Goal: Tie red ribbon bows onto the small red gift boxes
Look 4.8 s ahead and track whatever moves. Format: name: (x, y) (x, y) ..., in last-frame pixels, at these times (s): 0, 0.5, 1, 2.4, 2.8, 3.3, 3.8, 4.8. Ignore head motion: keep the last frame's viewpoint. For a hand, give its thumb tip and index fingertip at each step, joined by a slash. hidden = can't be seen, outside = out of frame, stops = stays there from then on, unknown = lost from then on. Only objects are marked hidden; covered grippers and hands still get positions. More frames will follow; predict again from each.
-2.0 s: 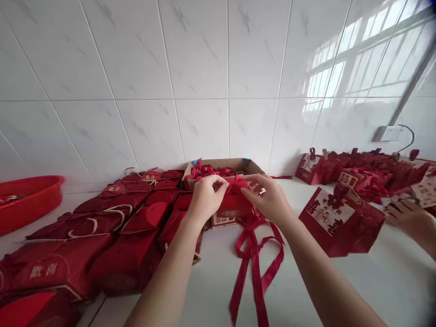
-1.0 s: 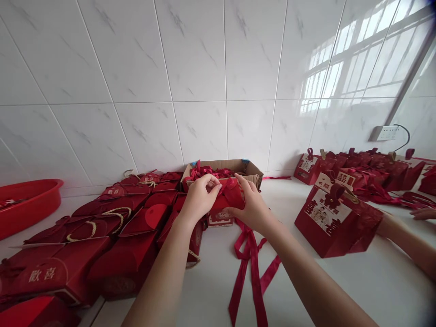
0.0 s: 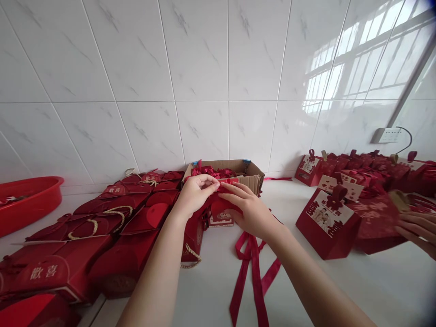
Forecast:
small red gift box: (221, 200) (222, 200) (222, 199) (224, 202) (228, 197) stops
red satin ribbon bow: (218, 193) (218, 194) (215, 197) (221, 200) (227, 197) (230, 196) (230, 196) (226, 198)
left hand: (223, 184)/(221, 185) (223, 185)/(223, 188) (218, 182)/(218, 185) (225, 190)/(223, 185) (226, 191)/(224, 187) (227, 193)/(225, 194) (229, 194)/(225, 194) (223, 190)/(221, 187)
right hand: (234, 209)/(217, 196) (233, 209)/(216, 194) (232, 209)/(217, 197) (229, 213)/(220, 200) (237, 193)/(233, 184) (239, 193)/(238, 193) (240, 190)/(237, 190) (244, 200)/(222, 197)

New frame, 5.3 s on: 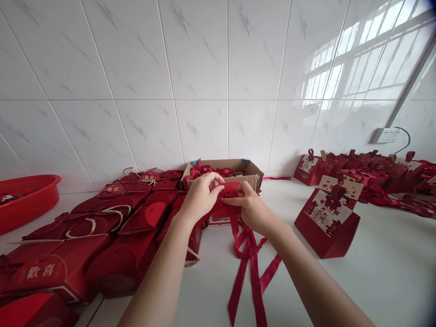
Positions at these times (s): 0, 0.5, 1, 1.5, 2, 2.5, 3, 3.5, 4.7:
small red gift box: (227, 198) (228, 197) (229, 198) (230, 199) (229, 198) (231, 198) (231, 198) (231, 198) (240, 197)
red satin ribbon bow: (222, 198) (221, 199) (225, 196) (226, 195) (226, 194) (227, 196) (226, 196) (226, 195) (237, 183)
left hand: (223, 185)/(225, 186) (220, 183)/(222, 182) (220, 183)/(220, 189) (220, 186)/(221, 190) (218, 187)/(218, 190) (222, 186)/(221, 192) (221, 185)/(221, 190) (219, 185)/(218, 189) (220, 181)/(217, 182)
right hand: (239, 202)/(220, 200) (237, 203)/(219, 207) (240, 190)/(234, 187) (243, 188)/(240, 187) (244, 189)/(240, 189) (244, 192)/(242, 187) (239, 190)/(240, 187) (240, 191)/(245, 191) (241, 205)/(244, 172)

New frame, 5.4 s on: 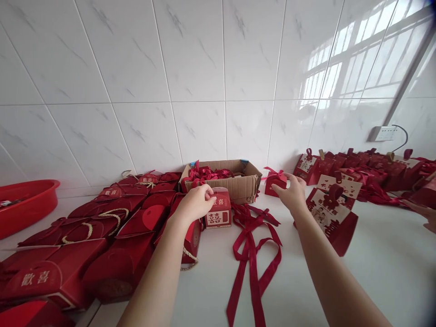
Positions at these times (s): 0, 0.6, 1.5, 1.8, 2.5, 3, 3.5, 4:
small red gift box: (218, 210) (220, 209) (225, 222) (231, 238) (231, 240) stops
long red satin ribbon: (249, 245) (250, 244) (254, 234) (274, 228) (263, 235) (256, 231) (254, 229) hidden
left hand: (216, 198)/(213, 197) (217, 205)/(217, 195) (207, 215)/(215, 215) (214, 208)/(219, 214) (226, 212)/(234, 212) (234, 216)/(237, 217) (233, 207)/(232, 214) (224, 195)/(220, 201)
right hand: (274, 184)/(283, 175) (263, 225)/(260, 223) (267, 190)/(261, 190) (291, 166)/(286, 162) (254, 214)/(249, 204) (250, 217)/(245, 209) (244, 217)/(241, 212) (248, 187)/(251, 198)

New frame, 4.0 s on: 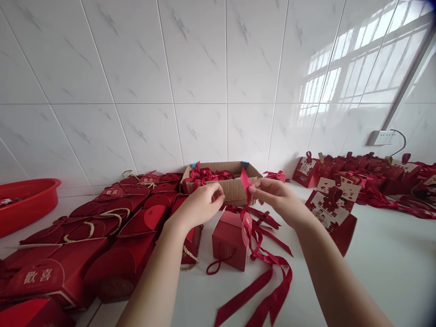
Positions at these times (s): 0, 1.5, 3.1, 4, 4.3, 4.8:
long red satin ribbon: (248, 212) (232, 223) (233, 216) stops
left hand: (225, 196)/(222, 202) (217, 215)/(209, 224) (185, 165)/(187, 163) (224, 212)/(214, 219) (222, 211)/(212, 216) (218, 210)/(215, 210)
right hand: (250, 188)/(252, 199) (230, 222)/(242, 226) (254, 231)/(261, 228) (247, 213)/(262, 221) (247, 219)/(257, 221) (249, 219)/(273, 225)

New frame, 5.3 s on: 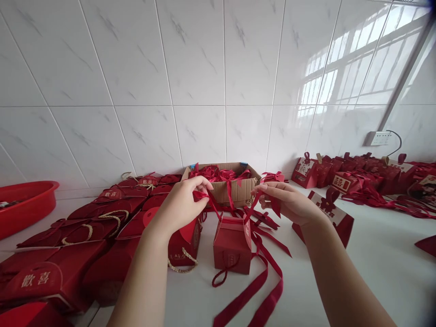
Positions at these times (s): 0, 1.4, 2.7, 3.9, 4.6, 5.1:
small red gift box: (232, 245) (232, 252) (233, 265) (234, 265) (235, 265) (240, 263)
long red satin ribbon: (233, 221) (231, 225) (232, 234) (233, 207) (231, 197) (235, 231)
left hand: (207, 197)/(212, 193) (203, 170)/(200, 179) (222, 177)/(219, 180) (232, 190)/(229, 185) (215, 183)/(209, 188) (171, 230)/(175, 224)
right hand: (261, 187)/(259, 196) (256, 187)/(250, 180) (256, 181)/(255, 184) (248, 195)/(243, 203) (263, 187)/(259, 199) (287, 217)/(293, 227)

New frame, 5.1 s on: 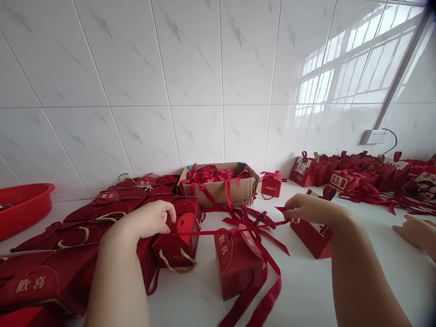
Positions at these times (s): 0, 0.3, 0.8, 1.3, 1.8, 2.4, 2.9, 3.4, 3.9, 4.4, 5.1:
small red gift box: (238, 263) (239, 263) (240, 265) (240, 264) (240, 263) (240, 264) (239, 223) (244, 220) (251, 225) (251, 225) (258, 225)
long red satin ribbon: (234, 231) (237, 232) (237, 235) (237, 241) (237, 241) (239, 242) (238, 207) (246, 204) (250, 210) (252, 212) (255, 210)
left hand: (169, 232)/(173, 225) (201, 225)/(198, 223) (227, 249)/(222, 248) (214, 252)/(215, 250) (213, 248)/(212, 245) (231, 254)/(223, 239) (230, 213)/(233, 205) (243, 239)/(232, 221) (235, 232)/(234, 233) (215, 222)/(202, 209) (253, 248)/(250, 247)
right hand: (285, 216)/(291, 225) (267, 212)/(263, 202) (252, 242)/(249, 243) (261, 243)/(260, 243) (265, 241)/(258, 237) (249, 259)/(246, 241) (243, 222)/(247, 218) (254, 244)/(251, 219) (256, 233)/(265, 212) (294, 223)/(314, 211) (279, 234)/(270, 225)

